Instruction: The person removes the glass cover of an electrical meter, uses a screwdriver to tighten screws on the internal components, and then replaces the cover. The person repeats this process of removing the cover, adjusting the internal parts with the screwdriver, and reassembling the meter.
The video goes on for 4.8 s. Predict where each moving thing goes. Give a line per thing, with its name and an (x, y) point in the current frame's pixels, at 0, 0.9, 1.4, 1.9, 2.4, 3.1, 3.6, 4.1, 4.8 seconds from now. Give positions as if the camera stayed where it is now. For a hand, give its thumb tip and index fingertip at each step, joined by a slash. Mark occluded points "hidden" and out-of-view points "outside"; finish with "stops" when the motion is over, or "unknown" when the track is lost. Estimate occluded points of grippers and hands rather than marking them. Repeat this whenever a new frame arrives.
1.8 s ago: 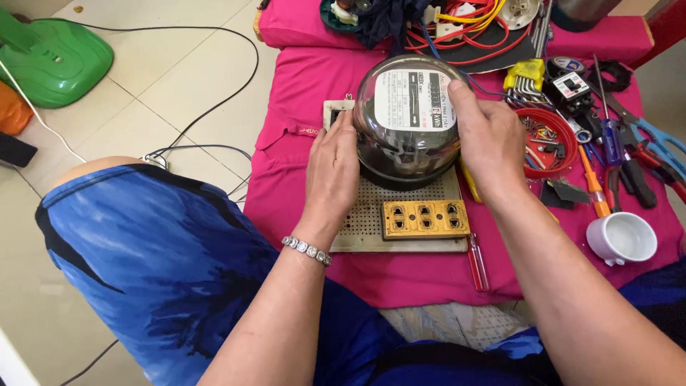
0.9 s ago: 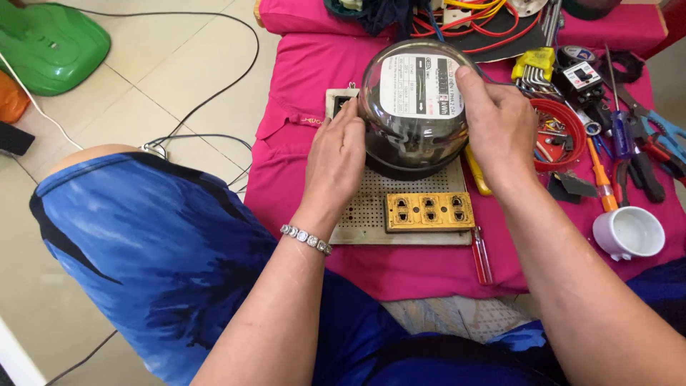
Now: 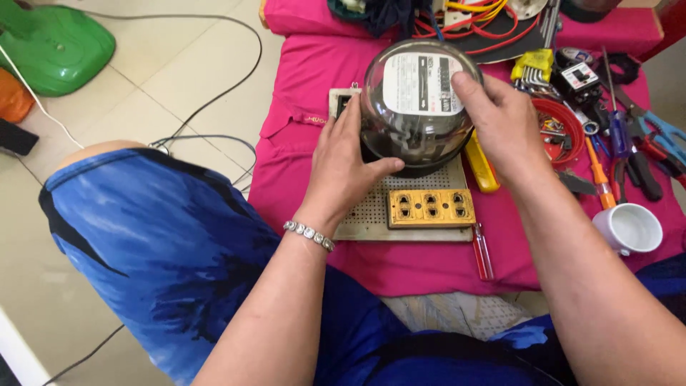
black electric meter body with white dial plate: (416, 119) (414, 121) (415, 119) (414, 122) (412, 118) (411, 122) (415, 64) (417, 61) (416, 80)
clear glass meter cover: (420, 101) (417, 102) (421, 101) (421, 103) (419, 98) (414, 103) (408, 71) (410, 101) (429, 118)
left hand: (401, 169)/(360, 93) (397, 173)/(349, 104) (363, 125)/(333, 115) (354, 129)/(335, 119) (353, 129)/(333, 118) (397, 91)/(366, 91) (403, 112)/(364, 62) (415, 156)/(331, 89) (408, 172)/(397, 32)
right hand: (459, 82)/(464, 79) (453, 78)/(457, 86) (447, 74)/(477, 90) (446, 87)/(464, 98) (446, 82)/(463, 91) (443, 101)/(430, 114) (443, 91)/outside (447, 136)/outside (471, 161)/(461, 25)

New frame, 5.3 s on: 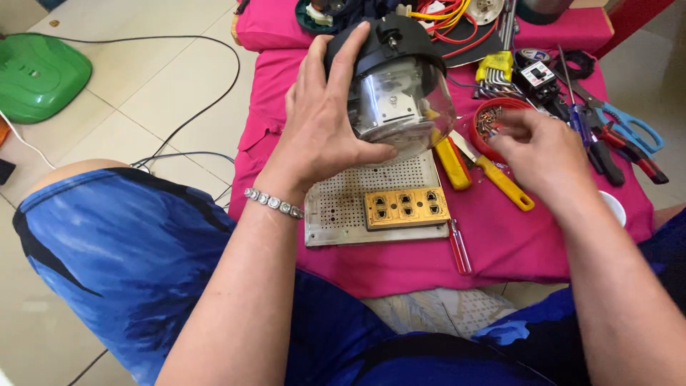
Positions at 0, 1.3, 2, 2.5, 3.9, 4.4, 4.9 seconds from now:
black electric meter body with white dial plate: (390, 75) (392, 54) (400, 54) (403, 52) (403, 64) stops
clear glass meter cover: (401, 109) (404, 90) (409, 88) (413, 86) (416, 96) stops
large screwdriver with yellow and red handle: (447, 152) (513, 173) (503, 175) (498, 188) (508, 209) (505, 204) (494, 211)
left hand: (385, 160)/(361, 31) (392, 129)/(362, 1) (396, 131)/(370, 1) (396, 138)/(378, 3) (398, 152)/(381, 25) stops
right hand: (499, 142)/(505, 123) (512, 211)/(529, 169) (512, 202)/(503, 180) (483, 226)/(502, 172) (539, 204)/(478, 208) (530, 196)/(476, 212) (507, 225)/(475, 208)

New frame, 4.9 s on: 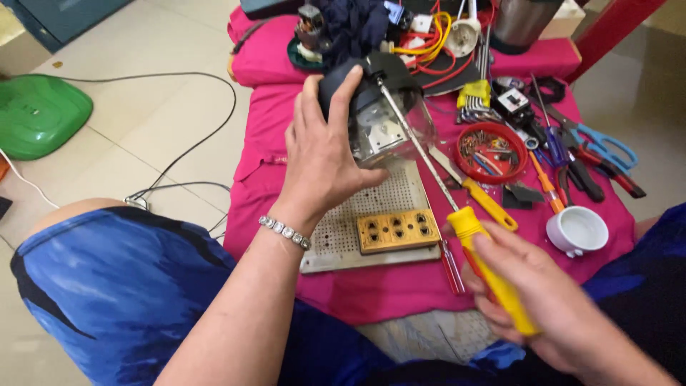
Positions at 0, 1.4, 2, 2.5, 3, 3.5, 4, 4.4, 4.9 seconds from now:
black electric meter body with white dial plate: (377, 101) (376, 108) (375, 106) (374, 108) (371, 112) (372, 113) (374, 116) (371, 110) (390, 98)
clear glass meter cover: (390, 129) (388, 136) (389, 133) (388, 136) (384, 141) (385, 141) (386, 144) (381, 139) (401, 134)
large screwdriver with yellow and red handle: (467, 227) (458, 239) (455, 234) (450, 241) (475, 241) (462, 171) (398, 189) stops
left hand: (379, 178)/(355, 70) (375, 181)/(353, 82) (375, 181)/(354, 78) (372, 184)/(354, 82) (371, 183)/(353, 84) (371, 186)/(352, 84) (376, 186)/(347, 87) (393, 182)/(317, 97) (410, 173)/(338, 92)
right hand: (483, 240)/(455, 226) (476, 216)/(450, 261) (463, 234)/(435, 254) (466, 228)/(440, 256) (492, 213)/(462, 263) (464, 181)/(481, 179) (448, 99)/(424, 103) (425, 97)/(391, 94) (440, 107)/(407, 103)

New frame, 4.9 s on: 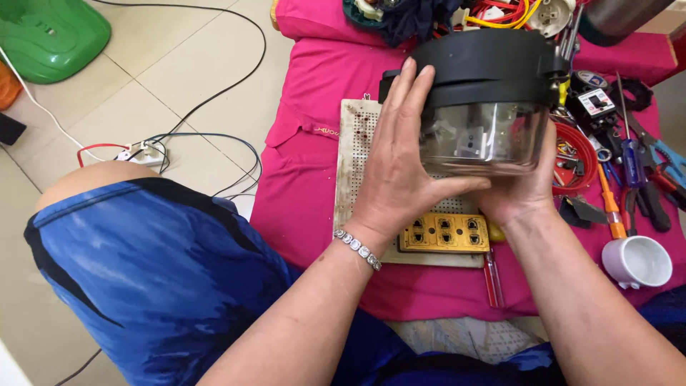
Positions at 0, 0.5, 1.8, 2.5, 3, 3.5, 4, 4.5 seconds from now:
black electric meter body with white dial plate: (482, 88) (503, 77) (452, 98) (433, 126) (429, 133) (439, 127) (432, 124) (431, 127)
clear glass meter cover: (485, 135) (503, 136) (456, 118) (450, 104) (443, 108) (453, 107) (444, 105) (442, 106)
left hand: (486, 186)/(427, 72) (526, 186)/(483, 75) (456, 111)/(386, 64) (409, 54)/(399, 115) (402, 68)/(406, 96) (409, 67)/(412, 88) (404, 59)/(415, 76) (362, 65)/(366, 59)
right hand: (543, 109)/(493, 93) (524, 113)/(476, 97) (529, 98)/(455, 103) (485, 122)/(434, 149) (504, 117)/(452, 152) (505, 117)/(449, 134) (494, 120)/(474, 185) (451, 121)/(466, 73)

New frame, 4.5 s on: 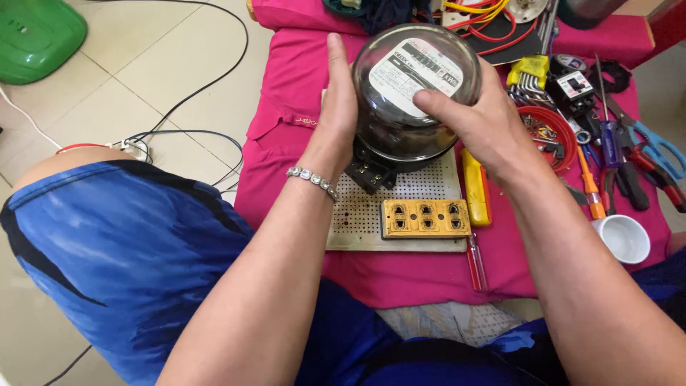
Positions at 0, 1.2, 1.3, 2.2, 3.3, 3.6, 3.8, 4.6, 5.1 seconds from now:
clear glass meter cover: (416, 88) (432, 86) (437, 79) (441, 29) (280, 7) (322, 25) (334, 12) (341, 8) (355, 13)
left hand: (331, 47)/(342, 46) (368, 44)/(354, 64) (371, 49)/(351, 64) (330, 21)/outside (232, 34)/(229, 46) (300, 56)/(252, 34) (311, 47)/(267, 25) (304, 21)/(291, 14) (304, 9)/(315, 26)
right hand: (423, 101)/(437, 54) (454, 63)/(456, 91) (449, 62)/(447, 86) (470, 9)/outside (476, 96)/(500, 41) (479, 105)/(471, 97) (459, 113)/(453, 106) (455, 104)/(452, 107) (455, 103)/(445, 109)

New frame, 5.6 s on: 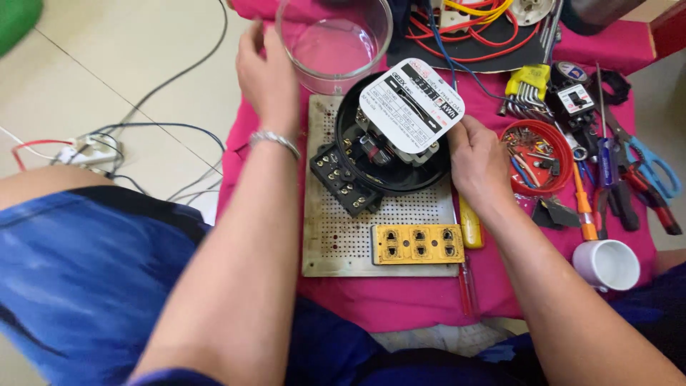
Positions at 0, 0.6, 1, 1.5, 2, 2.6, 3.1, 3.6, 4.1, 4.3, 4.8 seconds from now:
black electric meter body with white dial plate: (400, 129) (392, 136) (405, 114) (394, 135) (378, 137) (383, 154) (422, 156) (441, 165) (448, 169) (449, 161) (463, 166)
large screwdriver with yellow and red handle: (468, 212) (468, 212) (468, 212) (468, 212) (468, 212) (531, 200) (605, 285) (642, 289) (671, 326) (651, 317) outside
left hand: (273, 32)/(263, 26) (337, 111)/(341, 112) (332, 105)/(332, 76) (380, 103)/(351, 18) (340, 86)/(345, 40) (359, 75)/(351, 64) (414, 75)/(406, 54) (453, 90)/(448, 62) (472, 111)/(453, 67) (468, 109)/(457, 44) (481, 119)/(472, 56)
right hand: (451, 123)/(440, 124) (453, 128)/(444, 137) (476, 92)/(476, 68) (446, 78)/(439, 55) (492, 192)/(507, 191) (540, 202)/(524, 201) (573, 300)/(581, 249) (607, 295)/(608, 251) (685, 286)/(569, 271) (649, 288)/(576, 294) (642, 312)/(663, 251)

